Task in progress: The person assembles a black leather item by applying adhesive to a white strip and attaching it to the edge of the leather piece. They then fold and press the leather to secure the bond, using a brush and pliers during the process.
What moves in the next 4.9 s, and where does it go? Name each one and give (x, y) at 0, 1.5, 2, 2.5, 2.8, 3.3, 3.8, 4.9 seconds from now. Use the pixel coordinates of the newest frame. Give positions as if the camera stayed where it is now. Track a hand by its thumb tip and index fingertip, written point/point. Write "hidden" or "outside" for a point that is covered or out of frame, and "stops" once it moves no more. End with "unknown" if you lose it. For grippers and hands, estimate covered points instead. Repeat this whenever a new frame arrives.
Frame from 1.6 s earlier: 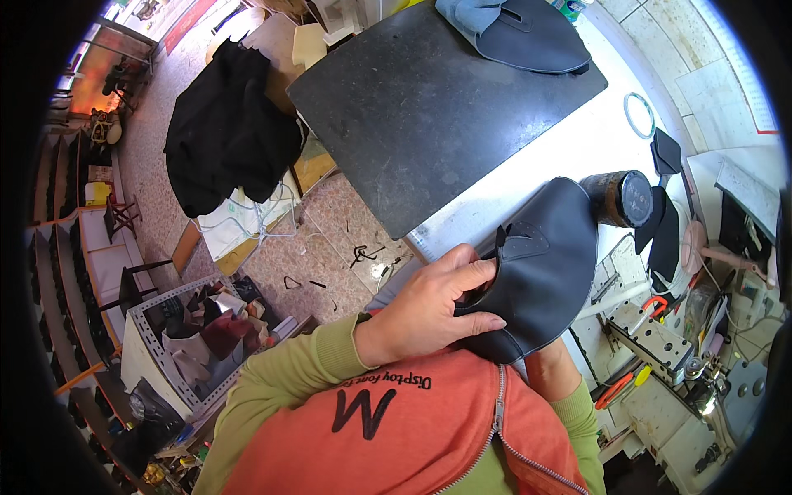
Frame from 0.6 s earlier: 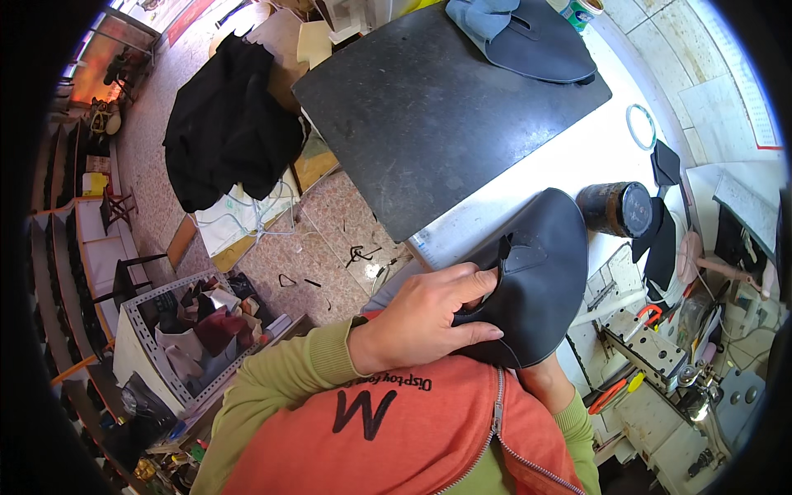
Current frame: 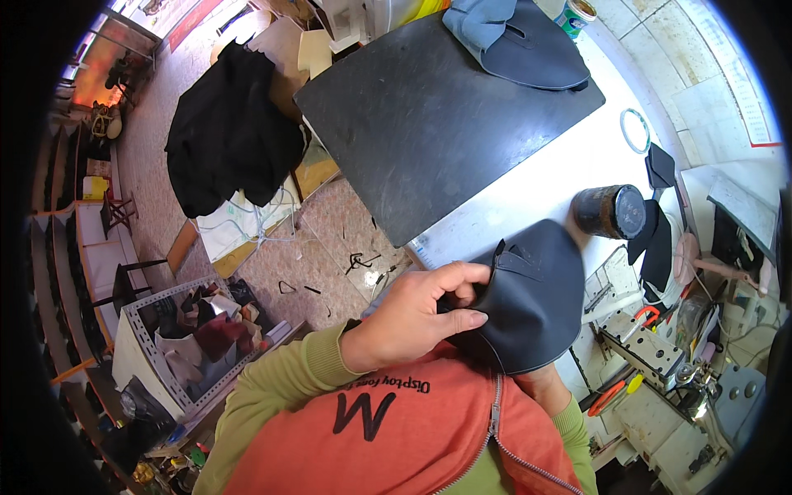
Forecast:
black leather shoe upper: (526, 301) (517, 369) (521, 373) (527, 378) (525, 384) (503, 365) (520, 366) (571, 286)
left hand: (480, 318)/(485, 285) (499, 361)/(485, 344) (494, 364)/(481, 353) (493, 382)/(480, 369) (497, 386)/(481, 374) (466, 376)/(464, 358) (501, 357)/(493, 344) (495, 266)/(493, 267)
right hand: (483, 319)/(484, 281) (503, 359)/(513, 333) (513, 360)/(520, 333) (522, 371)/(525, 337) (525, 370)/(523, 339) (533, 352)/(536, 312) (527, 341)/(522, 320) (608, 344)/(616, 338)

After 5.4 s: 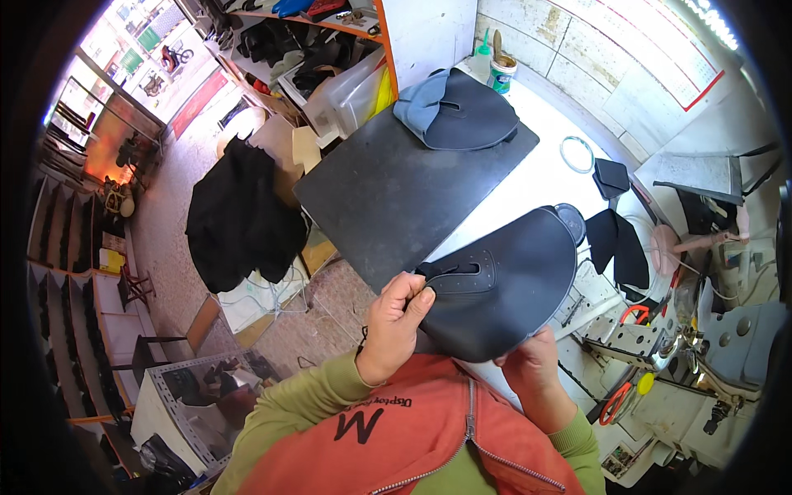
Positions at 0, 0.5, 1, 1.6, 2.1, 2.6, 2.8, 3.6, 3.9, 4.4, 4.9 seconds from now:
black leather shoe upper: (501, 287) (504, 294) (479, 262) (480, 275) (476, 272) (465, 265) (473, 267) (501, 320) (489, 337) (491, 335) (478, 309)
left hand: (428, 290)/(427, 294) (436, 297)/(438, 301) (433, 275)/(446, 259) (455, 325)/(444, 304) (443, 314)/(437, 301) (425, 296)/(417, 285) (430, 292)/(422, 283) (482, 332)/(505, 310) (486, 350)/(495, 329) (472, 287)/(471, 283) (460, 274)/(461, 269)
right hand: (510, 331)/(506, 312) (488, 305)/(468, 291) (524, 317)/(479, 295) (490, 312)/(487, 289) (496, 319)/(489, 282) (496, 317)/(481, 314) (503, 320)/(488, 318) (504, 344)/(521, 337) (501, 345)/(523, 335) (605, 442)/(608, 440) (607, 440)/(616, 439)

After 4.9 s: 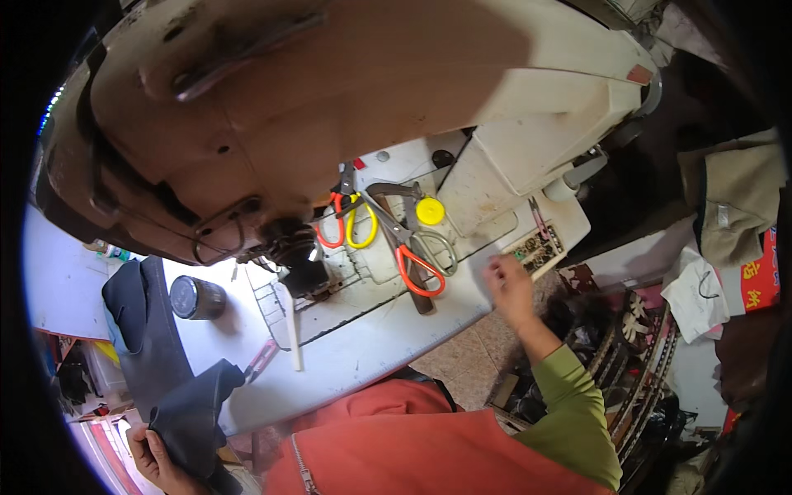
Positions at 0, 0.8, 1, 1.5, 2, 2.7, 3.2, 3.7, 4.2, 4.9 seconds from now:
black leather shoe upper: (192, 421) (211, 431) (217, 422) (220, 407) (244, 415) (196, 403) (218, 400) (232, 397) (236, 402) (240, 407)
thin metal hand tool: hidden hidden hidden hidden (436, 241) (286, 401) (247, 395) hidden hidden hidden
scissors with orange and grey handles: (412, 250) (369, 228) (373, 252) stops
left hand: (152, 430)/(154, 426) (161, 431)/(169, 441) (169, 431)/(178, 439) (194, 423)/(186, 419) (221, 417)/(219, 417) (184, 419)/(179, 403) (206, 424)/(197, 403) (219, 429)/(209, 410) (225, 436)/(215, 412) (225, 433)/(216, 416)
right hand: (486, 274)/(493, 261) (392, 236)/(389, 223) (415, 216)/(411, 209) (418, 208)/(417, 204) (424, 242)/(420, 239) (282, 397)/(286, 402) (233, 372)/(223, 378) (257, 410)/(243, 395) (269, 413)/(256, 416) (267, 416)/(257, 417)

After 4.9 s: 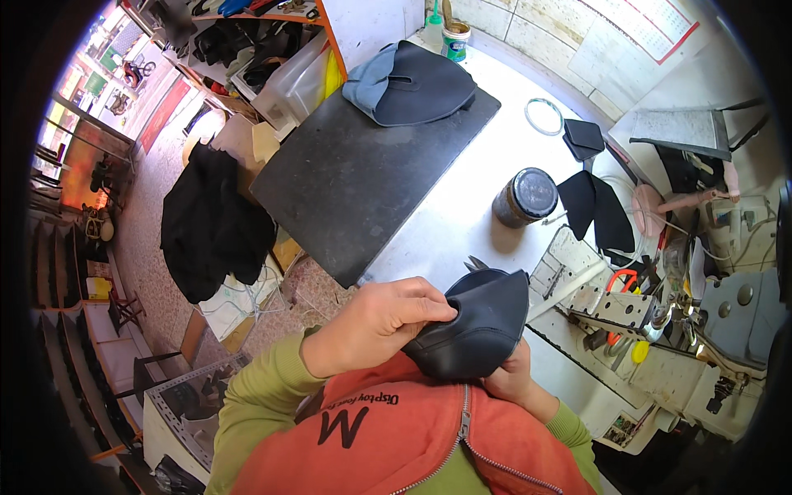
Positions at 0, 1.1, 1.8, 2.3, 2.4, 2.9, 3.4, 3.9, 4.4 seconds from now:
left hand: (420, 322)/(454, 313) (424, 304)/(435, 287) (445, 330)/(449, 308) (448, 333)/(453, 309) (449, 336)/(454, 312) (448, 342)/(443, 328) (445, 336)/(440, 318) (445, 340)/(440, 330) (442, 336)/(439, 330)
right hand: (468, 350)/(462, 343) (463, 338)/(461, 309) (463, 346)/(479, 308) (462, 352)/(477, 312) (462, 352)/(477, 312) (462, 358)/(477, 319) (473, 345)/(475, 321) (468, 347)/(473, 324) (480, 345)/(477, 316)

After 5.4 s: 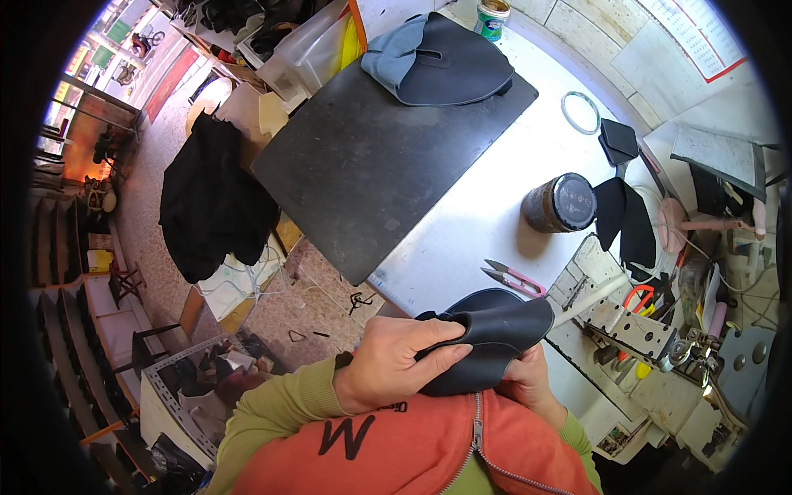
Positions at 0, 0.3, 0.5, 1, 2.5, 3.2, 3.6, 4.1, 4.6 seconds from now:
black leather shoe upper: (489, 339) (477, 337) (476, 344) (457, 361) (474, 398) (476, 401) (453, 391) (429, 392) (428, 391)
thin metal hand tool: hidden hidden (554, 349) (486, 399) (506, 402) (497, 419) (506, 392) (431, 427) (444, 393)
left hand: (466, 349)/(458, 330) (455, 356)/(445, 343) (462, 387)/(447, 372) (455, 391)/(454, 371) (462, 414)/(455, 401) (460, 416)/(459, 398) (442, 446)/(464, 444) (432, 450)/(461, 461) (434, 448)/(455, 444)
right hand: (491, 368)/(488, 329) (496, 370)/(497, 358) (551, 385)/(552, 374) (479, 386)/(476, 371) (491, 422)/(507, 399) (480, 427)/(488, 404) (491, 412)/(483, 401) (455, 438)/(443, 414) (456, 406)/(451, 392)

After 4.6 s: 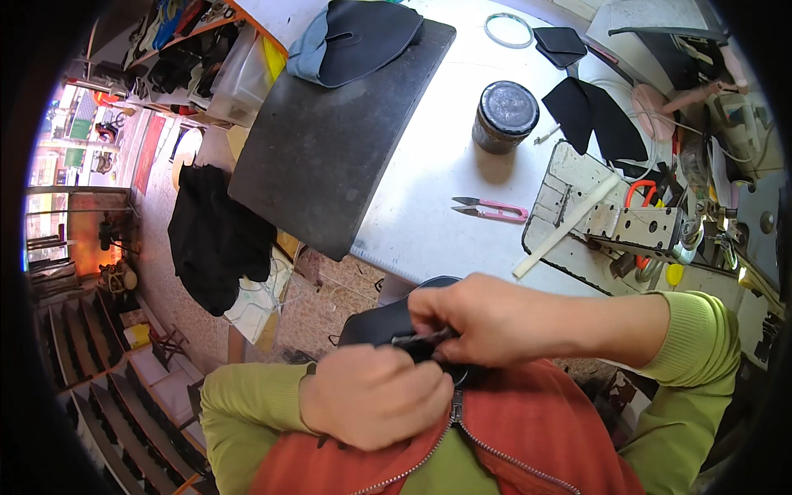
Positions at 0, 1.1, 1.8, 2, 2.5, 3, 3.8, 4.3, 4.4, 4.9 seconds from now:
black leather shoe upper: (402, 337) (446, 320) (395, 319) (395, 291) (418, 248) (411, 245) (404, 246) (396, 245) (398, 247) (414, 253)
thin metal hand tool: (424, 337) (511, 280) (507, 286) (506, 287) (504, 290) hidden hidden (468, 237) (462, 236) hidden
left hand: (423, 397)/(440, 389) (393, 329)/(398, 311) (384, 292)/(379, 275) (397, 282)/(382, 265) (398, 204)/(405, 205) (383, 209)/(386, 217) (360, 205)/(371, 209) (349, 211)/(362, 207) (351, 214)/(365, 209) (372, 230)/(384, 230)
right hand: (441, 349)/(432, 334) (477, 315)/(472, 292) (437, 281)/(438, 265) (440, 269)/(443, 251) (472, 294)/(476, 256) (459, 283)/(443, 272) (444, 249)/(450, 250) (429, 264)/(416, 252) (421, 260)/(408, 250) (420, 238)/(404, 229)

